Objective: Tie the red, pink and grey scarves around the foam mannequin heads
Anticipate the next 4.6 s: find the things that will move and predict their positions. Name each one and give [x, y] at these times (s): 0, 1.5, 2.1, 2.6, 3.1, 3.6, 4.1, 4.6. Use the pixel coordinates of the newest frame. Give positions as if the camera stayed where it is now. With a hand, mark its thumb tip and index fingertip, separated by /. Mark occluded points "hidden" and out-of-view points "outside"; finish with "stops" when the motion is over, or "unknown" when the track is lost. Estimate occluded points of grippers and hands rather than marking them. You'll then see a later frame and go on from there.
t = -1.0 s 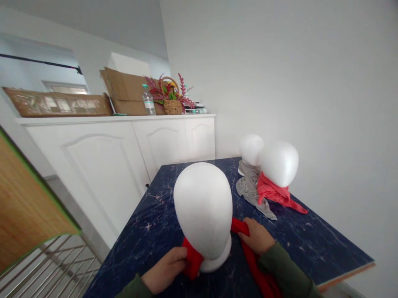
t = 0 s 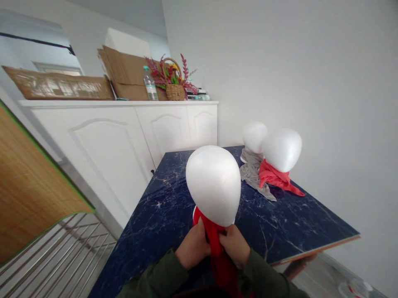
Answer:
white foam mannequin head: [213, 187] [253, 172] [315, 177] stops
red scarf: [215, 240] [245, 217] [297, 217] [300, 216] [296, 209] stops
left hand: [217, 245]/[220, 219] [226, 214]/[228, 200] [246, 221]/[246, 209] [234, 219]/[233, 209] [214, 205]/[220, 206] stops
right hand: [215, 232]/[207, 224] [263, 207]/[257, 201] [321, 209]/[318, 211] [321, 226]/[327, 225] [203, 211]/[201, 227] [203, 215]/[202, 226] stops

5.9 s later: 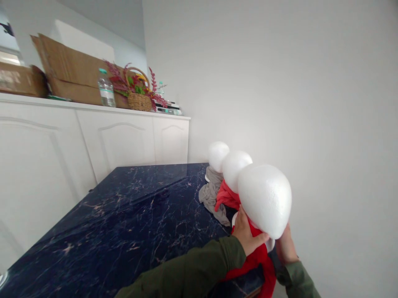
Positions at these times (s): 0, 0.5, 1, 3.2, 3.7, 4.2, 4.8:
white foam mannequin head: [264, 201] [182, 184] [166, 194] [166, 194] [167, 193] [111, 167] [86, 175]
red scarf: [257, 257] [167, 247] [148, 252] [116, 227] [107, 239] stops
left hand: [268, 239]/[245, 203] [178, 216]/[170, 192] [150, 230]/[149, 222] [101, 176]/[101, 172] [153, 226]/[152, 202] [125, 199]/[120, 188] [99, 198]/[83, 194]
right hand: [283, 220]/[276, 210] [195, 203]/[190, 199] [170, 233]/[171, 242] [96, 256]/[106, 239] [181, 225]/[183, 211] [166, 235]/[167, 219] [92, 276]/[108, 247]

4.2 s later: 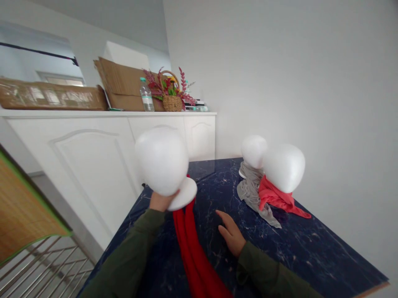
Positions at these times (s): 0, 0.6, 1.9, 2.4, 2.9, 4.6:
white foam mannequin head: [164, 164] [144, 171] [148, 169] stops
white foam mannequin head: [284, 169] [284, 169] [284, 169] [273, 174] [258, 181] [114, 207]
pink scarf: [277, 198] [277, 198] [277, 198] [262, 208] [239, 223] [172, 251]
left hand: [178, 193]/[172, 182] [156, 191]/[143, 187] unknown
right hand: [219, 228]/[216, 213] [167, 256]/[172, 233] [287, 191]/[284, 197] unknown

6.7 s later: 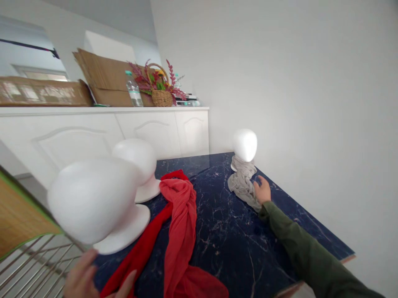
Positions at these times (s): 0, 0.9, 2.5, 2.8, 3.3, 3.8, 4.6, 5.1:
white foam mannequin head: [245, 147] [244, 146] [240, 204] stops
grey scarf: [243, 184] [239, 183] [218, 269] [220, 252] [209, 234] [224, 251] [266, 152] [162, 189]
left hand: [131, 267]/[105, 258] [208, 245]/[215, 238] [211, 248]/[217, 250] [190, 221]/[195, 220] unknown
right hand: [254, 182]/[256, 177] [240, 170]/[245, 169] unknown

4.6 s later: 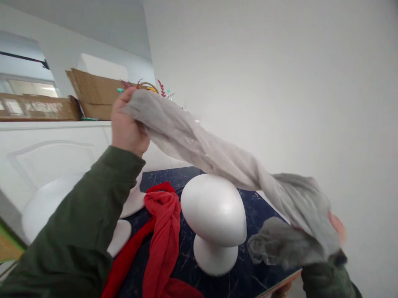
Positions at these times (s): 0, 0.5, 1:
grey scarf: [236, 167] [142, 204] [162, 228]
left hand: [144, 99]/[142, 90] [137, 127]/[138, 121] [183, 238]/[193, 214]

